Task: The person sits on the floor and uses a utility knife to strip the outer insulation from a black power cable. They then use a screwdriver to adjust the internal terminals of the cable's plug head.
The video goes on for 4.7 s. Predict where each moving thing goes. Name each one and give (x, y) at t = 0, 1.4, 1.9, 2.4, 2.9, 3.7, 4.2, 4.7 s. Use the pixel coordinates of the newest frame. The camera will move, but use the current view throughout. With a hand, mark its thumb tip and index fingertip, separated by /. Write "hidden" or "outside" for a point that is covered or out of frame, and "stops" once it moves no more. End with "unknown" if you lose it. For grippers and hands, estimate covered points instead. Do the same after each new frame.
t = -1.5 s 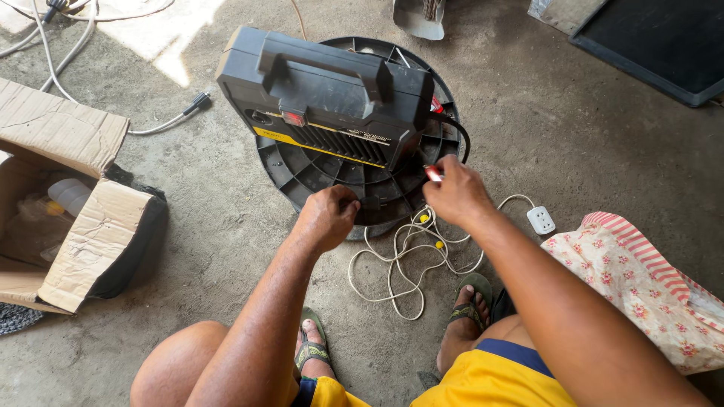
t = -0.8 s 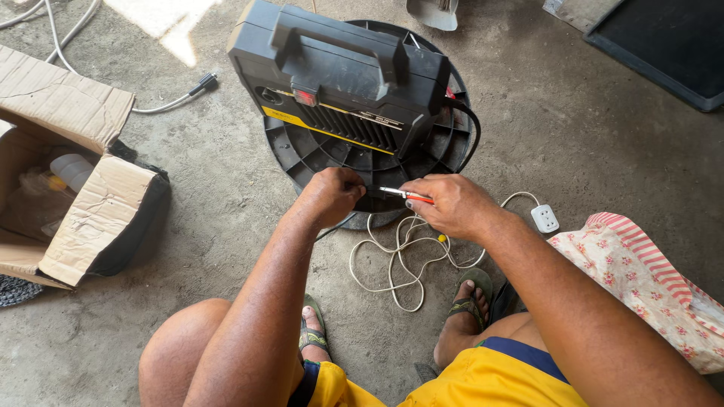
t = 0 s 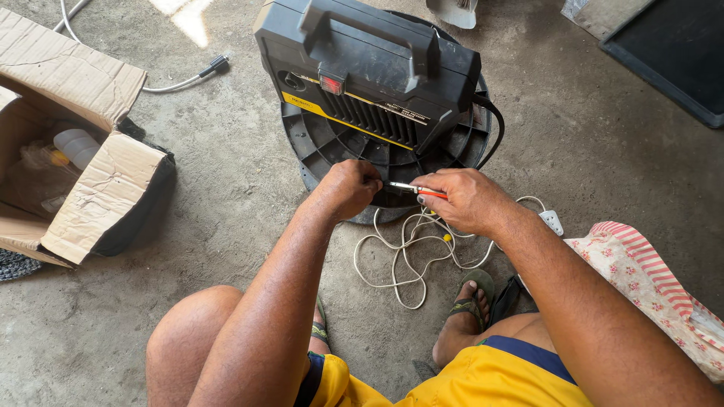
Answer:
red-handled utility knife: (421, 190) (413, 189) (400, 187) (402, 189) (403, 188) (410, 191) (406, 180) (402, 180)
right hand: (421, 200)/(414, 184) (418, 197)/(413, 186) (411, 194)/(416, 185) (415, 196)/(420, 189) (416, 197)/(421, 188) (422, 200)/(430, 192) (416, 191)/(423, 184) (413, 189)/(420, 183)

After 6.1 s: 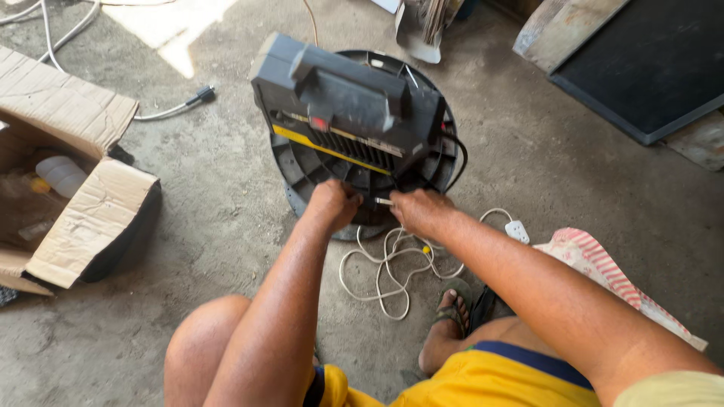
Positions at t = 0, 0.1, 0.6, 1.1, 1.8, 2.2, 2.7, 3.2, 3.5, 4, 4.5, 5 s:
red-handled utility knife: (386, 202) (388, 202) (463, 208) (441, 175) (421, 177) stops
black plug with short cable: (366, 200) (368, 200) (375, 209) (404, 218) (447, 233) (456, 224) (461, 209) (466, 197) (452, 192) (444, 199) (447, 200) (459, 194)
left hand: (362, 197)/(355, 199) (362, 196)/(357, 195) (368, 207)/(361, 207) (399, 220)/(396, 219) (443, 213)/(438, 228) (451, 214)/(446, 236) (448, 227)/(446, 223) (437, 209)/(444, 212) (433, 208)/(430, 210) (424, 203)/(428, 213) (445, 216)/(428, 216) (447, 220)/(443, 224)
right hand: (392, 213)/(398, 206) (395, 210)/(402, 204) (455, 211)/(466, 205) (434, 180)/(436, 177) (463, 196)/(454, 222) (468, 183)/(456, 215) (470, 170)/(467, 207) (490, 167)/(465, 199) (449, 207)/(435, 206) (443, 214)/(434, 217) (445, 183)/(442, 206) (463, 170)/(454, 199)

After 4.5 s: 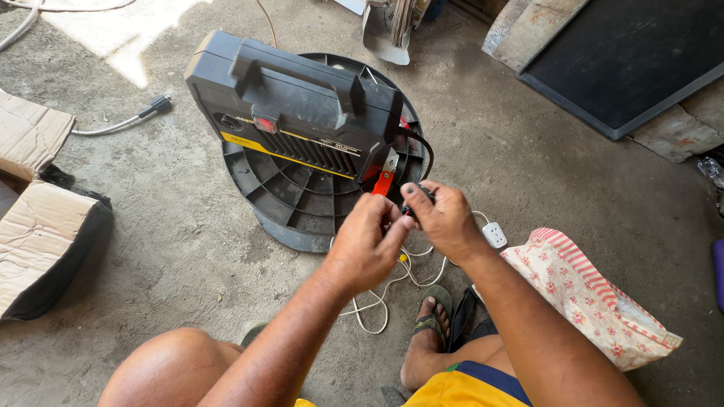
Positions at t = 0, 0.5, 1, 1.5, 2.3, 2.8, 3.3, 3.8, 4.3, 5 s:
black plug with short cable: (412, 205) (423, 198) (432, 205) (429, 202) (427, 207) (412, 210) (421, 211) (411, 219) stops
left hand: (409, 222)/(392, 223) (408, 228)/(406, 231) (385, 218)/(395, 224) (407, 233)/(399, 231) (408, 226)/(412, 242) (392, 216)/(395, 224) (402, 221)/(393, 236) (402, 227)/(393, 218) (394, 208)/(390, 200) (400, 226)/(385, 226)
right hand: (409, 187)/(410, 211) (428, 172)/(422, 202) (443, 176)/(429, 203) (440, 178)/(427, 202) (438, 186)/(424, 207) (423, 196)/(412, 215) (433, 193)/(426, 215) (422, 201)/(416, 219) (424, 207)/(414, 232) (408, 219)/(423, 217)

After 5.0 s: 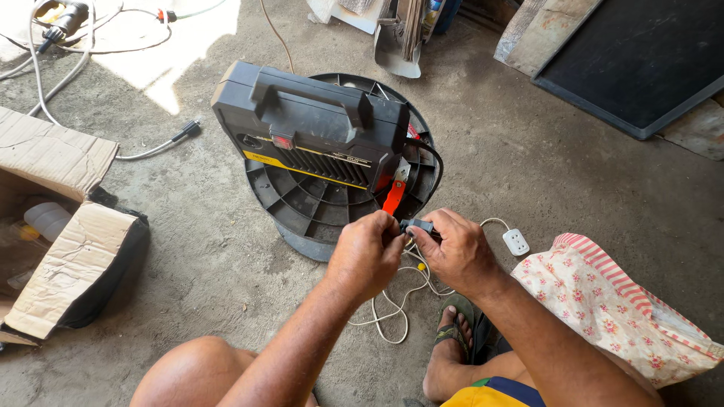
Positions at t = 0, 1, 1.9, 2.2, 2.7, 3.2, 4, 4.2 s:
black plug with short cable: (417, 227) (411, 233) (426, 234) (430, 244) (438, 241) (444, 239) (427, 232) (426, 228)
left hand: (405, 238)/(390, 238) (404, 244)/(401, 253) (424, 256)/(416, 259) (424, 244)/(422, 241) (425, 238)/(429, 254) (430, 241)/(433, 251) (410, 229)/(419, 242) (408, 230)/(411, 242)
right hand: (412, 231)/(427, 229) (407, 219)/(417, 234) (433, 203)/(438, 242) (433, 210)/(448, 245) (450, 203)/(445, 234) (454, 203)/(446, 237) (437, 234)/(428, 237) (432, 230)/(422, 231)

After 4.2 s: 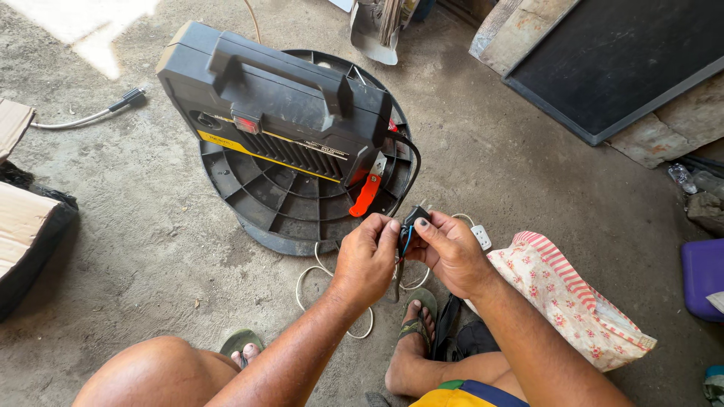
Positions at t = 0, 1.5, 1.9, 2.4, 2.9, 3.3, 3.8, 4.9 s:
black plug with short cable: (413, 222) (408, 221) (407, 219) (396, 218) (386, 228) (392, 238) (399, 243) (437, 229)
left hand: (394, 224)/(395, 235) (399, 216)/(405, 236) (399, 231)/(403, 232) (384, 226)/(379, 224) (390, 239)/(374, 239) (410, 261)/(397, 270) (413, 263)/(397, 272) (396, 238)/(404, 233)
right hand: (419, 224)/(407, 225) (416, 236)/(406, 202) (422, 209)/(415, 205) (406, 217)/(412, 211) (395, 215)/(388, 220) (386, 228)/(384, 242) (389, 221)/(394, 237) (453, 201)/(452, 221)

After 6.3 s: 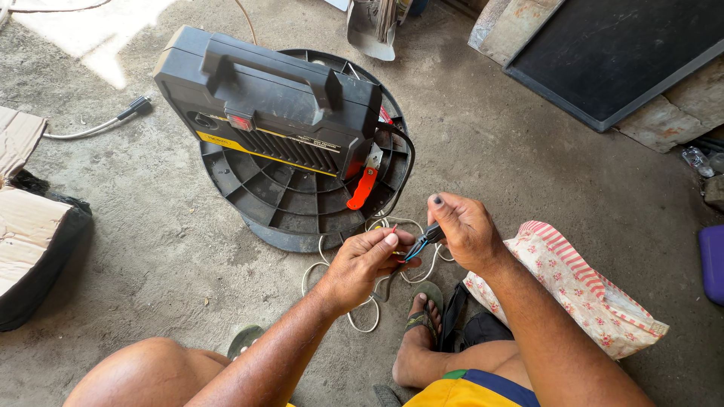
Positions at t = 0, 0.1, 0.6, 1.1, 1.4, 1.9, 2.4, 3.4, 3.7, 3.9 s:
red-handled utility knife: (365, 182) (365, 182) (365, 182) (368, 182) (370, 183) (388, 190) (399, 225) (374, 223) stops
black plug with short cable: (431, 235) (432, 235) (410, 226) (342, 217) (335, 217) (329, 217) (330, 205) (331, 211) (340, 205) (343, 206)
left hand: (390, 237)/(411, 241) (392, 237)/(412, 242) (392, 241)/(393, 245) (328, 229)/(327, 237) (319, 223)/(318, 235) (321, 225)/(320, 221) (325, 214)/(316, 206) (332, 215)/(325, 212) (339, 209)/(331, 204) (342, 211)/(332, 205)
right hand: (435, 200)/(436, 228) (439, 196)/(434, 227) (418, 188)/(409, 217) (374, 183)/(393, 185) (358, 188)/(386, 182) (388, 197)/(398, 182) (410, 234)/(407, 225) (381, 235)/(372, 220) stops

